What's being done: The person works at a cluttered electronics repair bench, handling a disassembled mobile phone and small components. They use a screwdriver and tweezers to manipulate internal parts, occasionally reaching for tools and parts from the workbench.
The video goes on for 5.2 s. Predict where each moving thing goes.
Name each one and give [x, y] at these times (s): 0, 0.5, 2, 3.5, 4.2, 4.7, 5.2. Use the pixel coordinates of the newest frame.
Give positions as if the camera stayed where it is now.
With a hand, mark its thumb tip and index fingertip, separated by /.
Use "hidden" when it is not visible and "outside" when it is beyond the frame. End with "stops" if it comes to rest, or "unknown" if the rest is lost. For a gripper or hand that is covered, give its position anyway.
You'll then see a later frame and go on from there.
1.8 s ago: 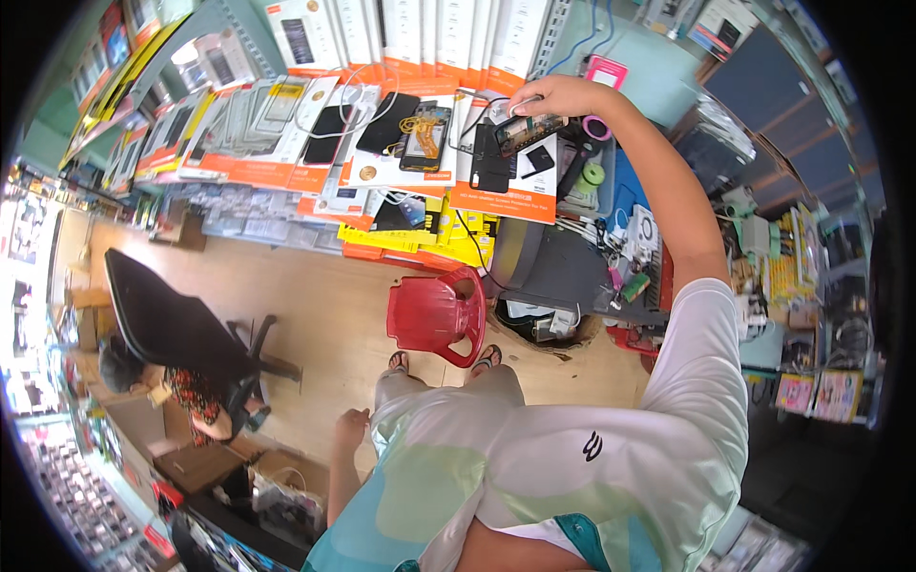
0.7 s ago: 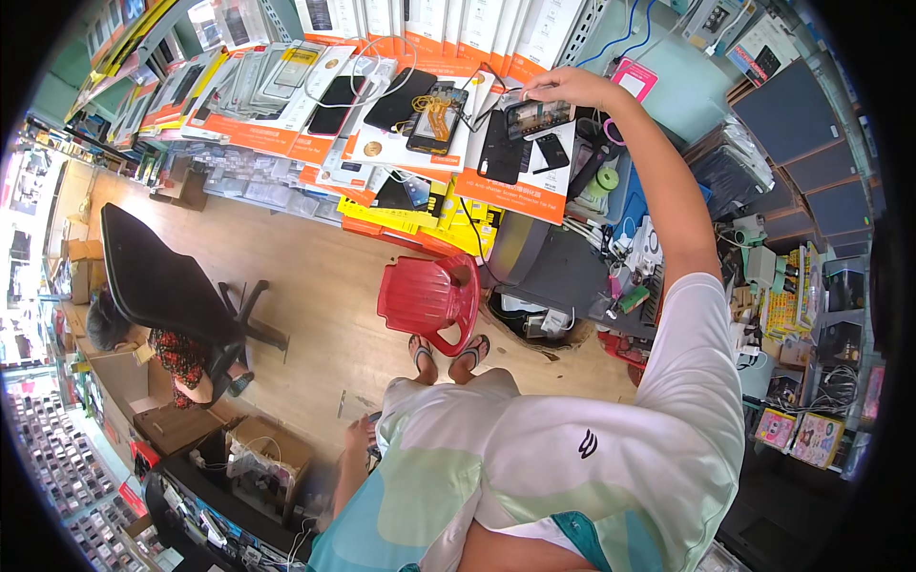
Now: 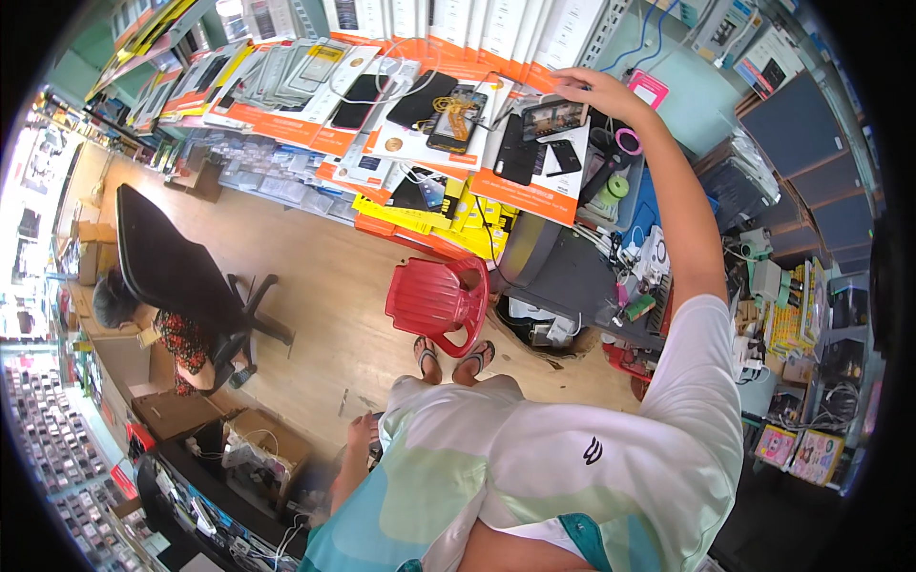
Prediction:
left hand: [369, 412]/[375, 420] [367, 396]/[372, 405] [461, 403]/[460, 405] [506, 380]/[499, 379] [686, 335]/[694, 301] unknown
right hand: [559, 91]/[552, 77] [651, 149]/[642, 143] [662, 369]/[662, 370] [685, 305]/[705, 303] [664, 348]/[656, 338] [671, 346]/[670, 344] [673, 346]/[671, 345]

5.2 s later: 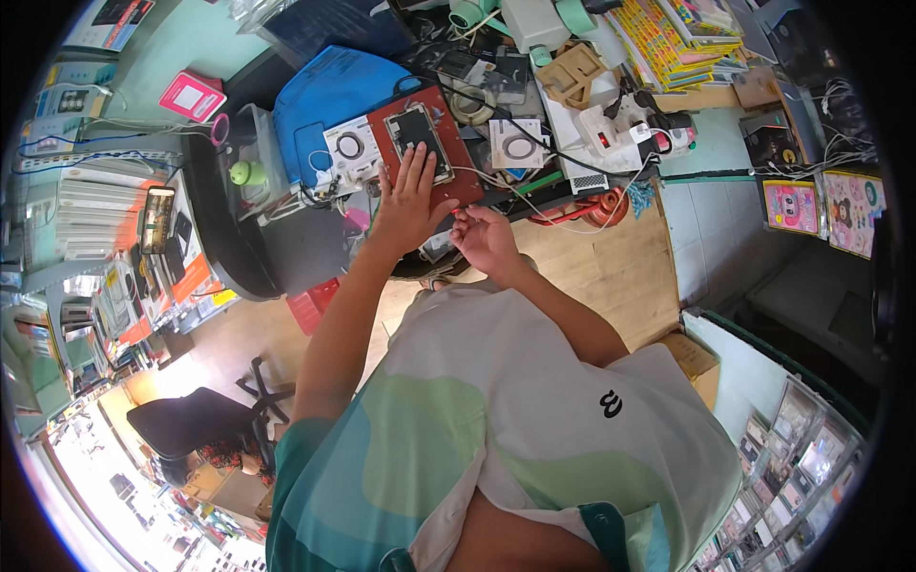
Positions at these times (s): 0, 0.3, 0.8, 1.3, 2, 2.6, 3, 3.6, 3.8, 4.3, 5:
phone screen assembly: [418, 144] [416, 144] [419, 129] [427, 121] [426, 122] [432, 114] [428, 125] [421, 138] stops
left hand: [455, 202]/[429, 156] [454, 201]/[427, 155] [473, 183]/[438, 144] [481, 170]/[447, 132] [458, 170]/[424, 149] unknown
right hand: [472, 209]/[470, 209] [484, 214]/[481, 215] [482, 187]/[477, 194] [476, 189]/[471, 198] [441, 125]/[461, 125] [441, 114]/[458, 112] [439, 114]/[448, 105] [433, 130]/[445, 124] [437, 131]/[448, 125] [437, 128]/[449, 124] [514, 173]/[526, 174]

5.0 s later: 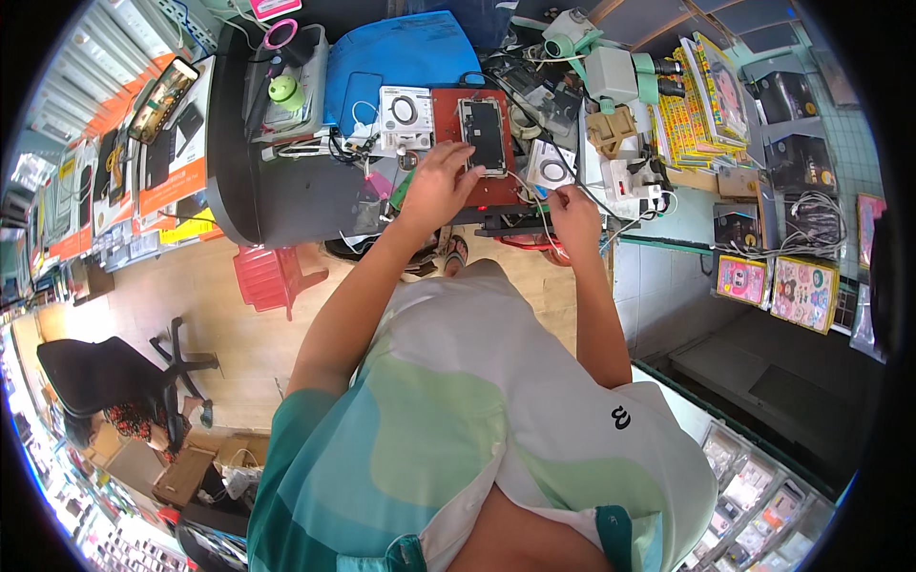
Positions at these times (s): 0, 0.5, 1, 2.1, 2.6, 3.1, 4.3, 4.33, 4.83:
left hand: [478, 172]/[471, 149] [451, 101]/[450, 94] [456, 109]/[451, 101] [460, 112]/[454, 99] [461, 111]/[449, 96] [460, 111]/[443, 91] stops
right hand: [551, 192]/[557, 196] [539, 143]/[543, 140] [487, 108]/[487, 102] [476, 110]/[478, 106] [477, 107]/[479, 104] stops

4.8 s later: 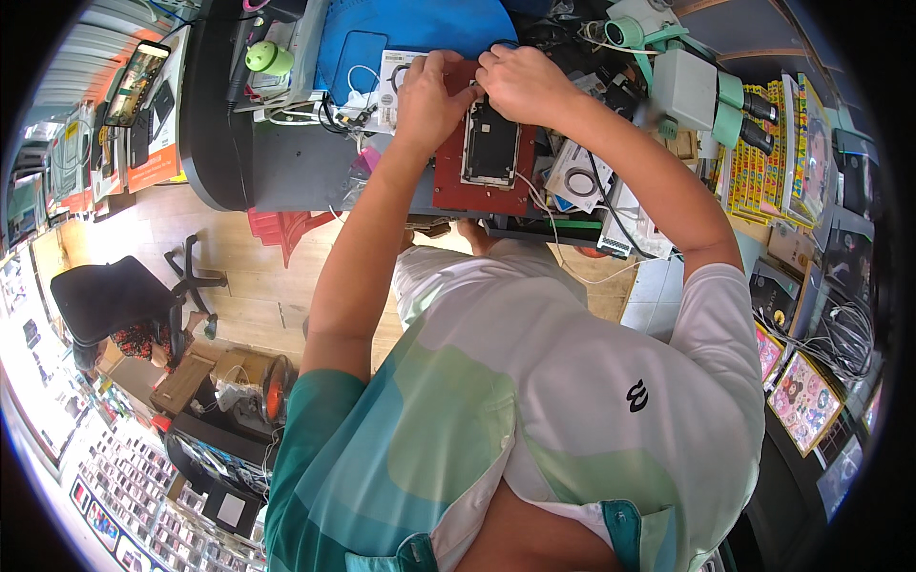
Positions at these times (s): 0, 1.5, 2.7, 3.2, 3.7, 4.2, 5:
left hand: [476, 90]/[456, 60] [482, 93]/[450, 58] [412, 112]/[401, 106] [387, 309]/[383, 298] [366, 370]/[360, 363] [334, 392]/[332, 388] [232, 399]/[221, 402]
right hand: [496, 89]/[495, 81] [498, 90]/[498, 81] [566, 146]/[572, 146] [427, 275]/[430, 271] [341, 365]/[342, 357] [295, 395]/[294, 386] [189, 353]/[190, 342]

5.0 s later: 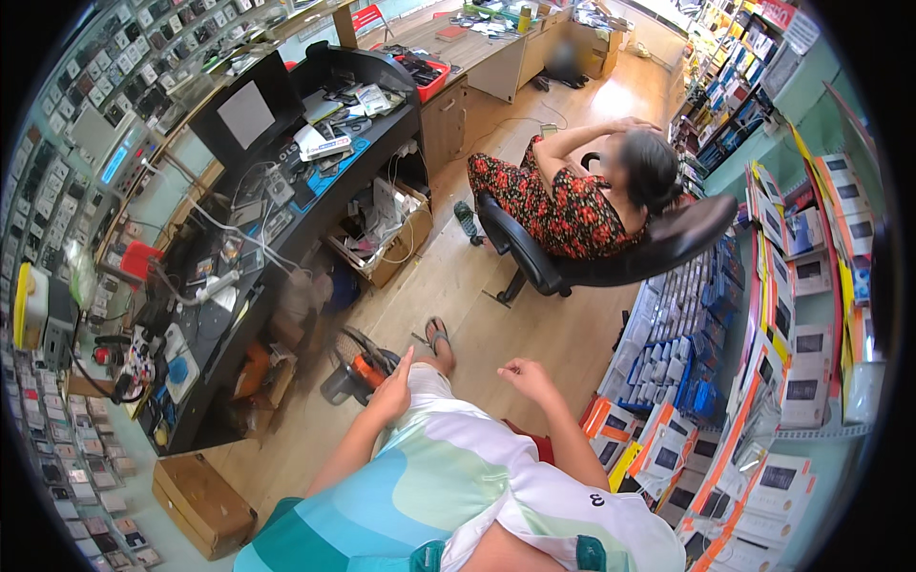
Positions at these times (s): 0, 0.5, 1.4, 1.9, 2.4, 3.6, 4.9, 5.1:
metal tweezers: hidden hidden hidden [500, 39] [479, 42] [511, 51] [471, 48] [463, 40]
left hand: [404, 388]/[407, 349] [392, 209]/[390, 187] [385, 55]/[386, 52] [380, 65]/[381, 64] [380, 67]/[380, 65] [385, 61]/[385, 58] [384, 55]/[384, 53] [386, 53]/[386, 50]
right hand: [499, 371]/[507, 368] [449, 235]/[457, 241] [483, 60]/[482, 64] [489, 43]/[492, 45] [479, 44]/[484, 45] [512, 46]/[513, 48] [470, 48]/[468, 52] [463, 39]/[460, 44]

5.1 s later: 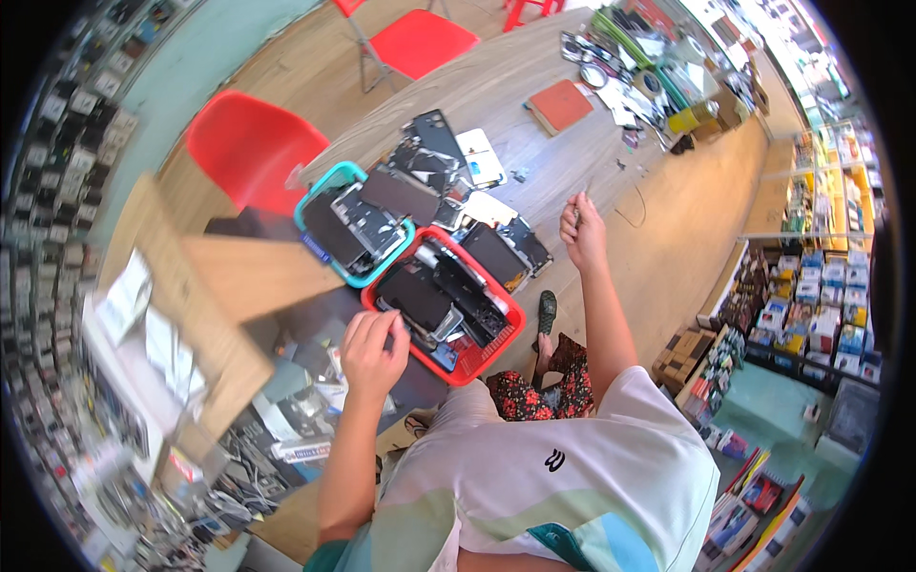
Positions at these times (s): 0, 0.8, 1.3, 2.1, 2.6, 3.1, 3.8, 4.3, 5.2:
metal tweezers: [584, 197] [407, 473] [335, 554] outside outside outside outside outside outside
slim metal pry tool: hidden hidden hidden [251, 401] [261, 513] outside outside outside outside
left hand: [395, 319]/[396, 315] [355, 531]/[355, 529] [325, 540]/[327, 530] [353, 567]/[360, 566] outside outside outside outside outside
right hand: [584, 194]/[573, 201] [355, 556]/[361, 547] [340, 555]/[327, 551] [244, 403]/[250, 401] [252, 510]/[256, 511] outside outside outside outside

